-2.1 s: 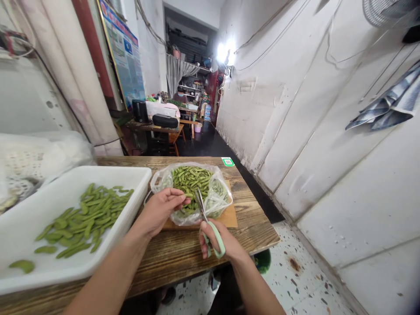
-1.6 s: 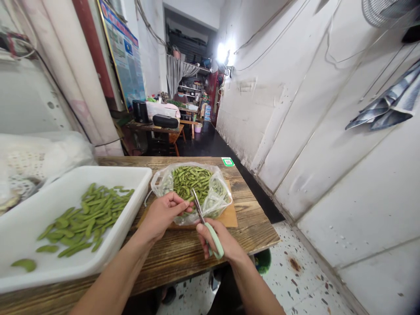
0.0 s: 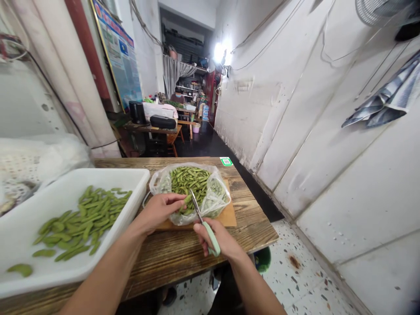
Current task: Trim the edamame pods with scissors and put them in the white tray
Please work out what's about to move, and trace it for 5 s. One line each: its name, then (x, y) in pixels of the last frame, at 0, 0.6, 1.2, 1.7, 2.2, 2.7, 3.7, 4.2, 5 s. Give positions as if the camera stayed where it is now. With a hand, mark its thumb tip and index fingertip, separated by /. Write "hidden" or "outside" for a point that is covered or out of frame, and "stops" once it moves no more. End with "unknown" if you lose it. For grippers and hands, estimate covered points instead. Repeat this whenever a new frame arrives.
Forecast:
left hand: (189, 203)/(190, 199) (188, 204)/(185, 202) (188, 200)/(181, 202) (178, 201)/(173, 203) (181, 190)/(180, 193) (188, 185)/(183, 188) (191, 201)/(190, 201) (194, 205)/(193, 206) (189, 197)/(183, 199)
right hand: (194, 225)/(194, 231) (193, 226)/(197, 231) (192, 228)/(197, 240) (188, 230)/(194, 237) (199, 222)/(200, 229) (196, 225)/(197, 230) (192, 223)/(198, 234) unknown

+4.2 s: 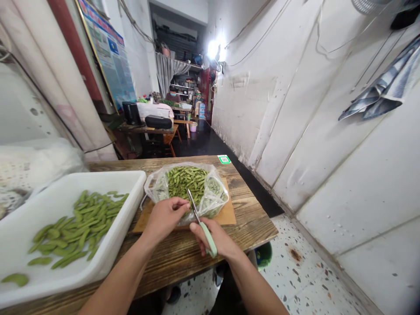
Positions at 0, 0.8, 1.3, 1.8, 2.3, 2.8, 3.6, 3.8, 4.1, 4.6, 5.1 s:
green edamame pod: (187, 205) (184, 198) (182, 199) (183, 207) (164, 201) hidden hidden hidden hidden hidden hidden
green edamame pod: hidden hidden hidden hidden hidden hidden (182, 200) (183, 201) (178, 196) (181, 208) (179, 214)
left hand: (192, 204)/(191, 206) (187, 197)/(180, 199) (183, 198)/(175, 199) (185, 199)/(179, 202) (163, 196)/(159, 197) (187, 199)/(190, 200) (179, 194)/(181, 197) (182, 196)/(183, 197) (185, 194)/(182, 194) (187, 199)/(184, 197) (185, 203)/(185, 210)

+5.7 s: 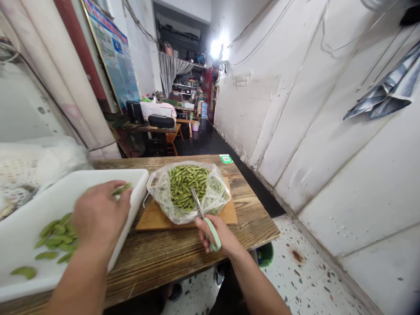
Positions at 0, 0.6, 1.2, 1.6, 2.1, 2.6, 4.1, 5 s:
scissors with pale green handles: (204, 218) (212, 220) (203, 221) (204, 222) (203, 222) (200, 224) (209, 219) (205, 222)
green edamame pod: hidden hidden (184, 201) (185, 200) (178, 199) (181, 210) hidden hidden
left hand: (139, 186)/(133, 184) (196, 195)/(193, 200) (184, 199)/(181, 198) (185, 197)/(182, 197) (183, 192)/(183, 193) (187, 200)/(184, 207) (196, 191)/(196, 192) (191, 200)/(193, 198)
right hand: (195, 220)/(198, 229) (203, 221)/(204, 226) (194, 224)/(195, 230) (195, 224)/(197, 232) (194, 227)/(194, 228) (191, 227)/(194, 236) (202, 221)/(201, 226) (195, 225)/(198, 230)

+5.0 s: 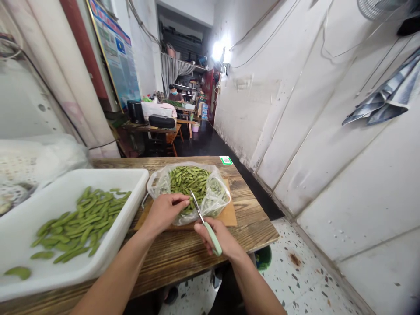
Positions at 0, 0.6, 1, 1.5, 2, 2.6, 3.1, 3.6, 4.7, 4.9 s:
scissors with pale green handles: (204, 223) (202, 224) (201, 223) (200, 224) (215, 189) (222, 182) (227, 184) (226, 183) (220, 179) (219, 179)
green edamame pod: (188, 202) (182, 195) (184, 199) (171, 196) hidden hidden hidden hidden hidden hidden
left hand: (191, 201)/(192, 199) (186, 194)/(181, 193) (191, 198)/(187, 199) (173, 193)/(169, 193) (162, 194)/(164, 189) (201, 196)/(202, 197) (202, 198)/(204, 196) (201, 198)/(208, 194) (204, 200)/(207, 199) (202, 201)/(206, 199)
right hand: (195, 226)/(197, 232) (194, 225)/(192, 233) (192, 226)/(193, 234) (191, 227)/(193, 232) (207, 193)/(204, 194) (215, 183)/(213, 180) (219, 184)/(217, 181) (219, 184)/(217, 181) (211, 178)/(212, 181) (211, 178)/(212, 181)

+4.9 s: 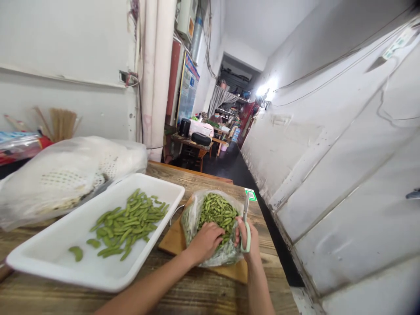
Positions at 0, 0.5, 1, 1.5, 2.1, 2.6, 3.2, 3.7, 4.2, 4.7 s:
scissors with pale green handles: (245, 220) (244, 222) (228, 250) (231, 258) (230, 262) (229, 261) (228, 259) (228, 260) (234, 256) (233, 261)
green edamame pod: hidden hidden (209, 230) (211, 239) (212, 240) (213, 233) (214, 232) (215, 233) hidden hidden
left hand: (221, 237)/(225, 236) (220, 229)/(221, 228) (212, 229)/(210, 229) (215, 240)/(214, 243) (215, 241)/(213, 243) (215, 229)/(209, 234) (215, 233)/(208, 239) (217, 236)/(208, 241) (204, 243)/(210, 242) (215, 233)/(215, 237)
right hand: (238, 218)/(236, 219) (237, 219)/(234, 220) (221, 262)/(220, 251) (223, 276)/(222, 259) (220, 273)/(222, 264) (222, 265)/(217, 258) (221, 261)/(216, 258) (220, 265)/(215, 265) (228, 257)/(222, 261) (226, 263)/(221, 261)

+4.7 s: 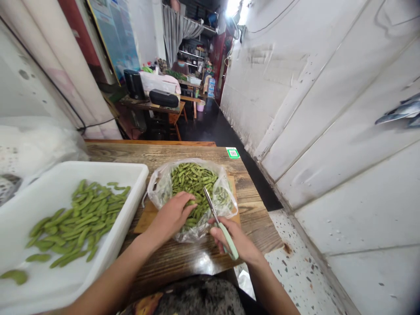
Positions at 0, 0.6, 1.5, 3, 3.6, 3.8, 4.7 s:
scissors with pale green handles: (219, 223) (214, 230) (202, 239) (210, 228) (215, 224) (216, 225) (212, 233)
green edamame pod: (193, 202) (190, 210) (182, 212) (175, 221) (39, 267) stops
left hand: (196, 204)/(198, 206) (197, 210)/(198, 215) (184, 215)/(179, 216) (186, 216)/(183, 218) (188, 221)/(191, 225) (195, 222)/(195, 229) (189, 212)/(194, 215)
right hand: (210, 229)/(208, 225) (204, 242)/(205, 234) (191, 247)/(190, 241) (201, 234)/(200, 234) (208, 230)/(206, 226) (207, 232)/(205, 228) (203, 249)/(201, 231)

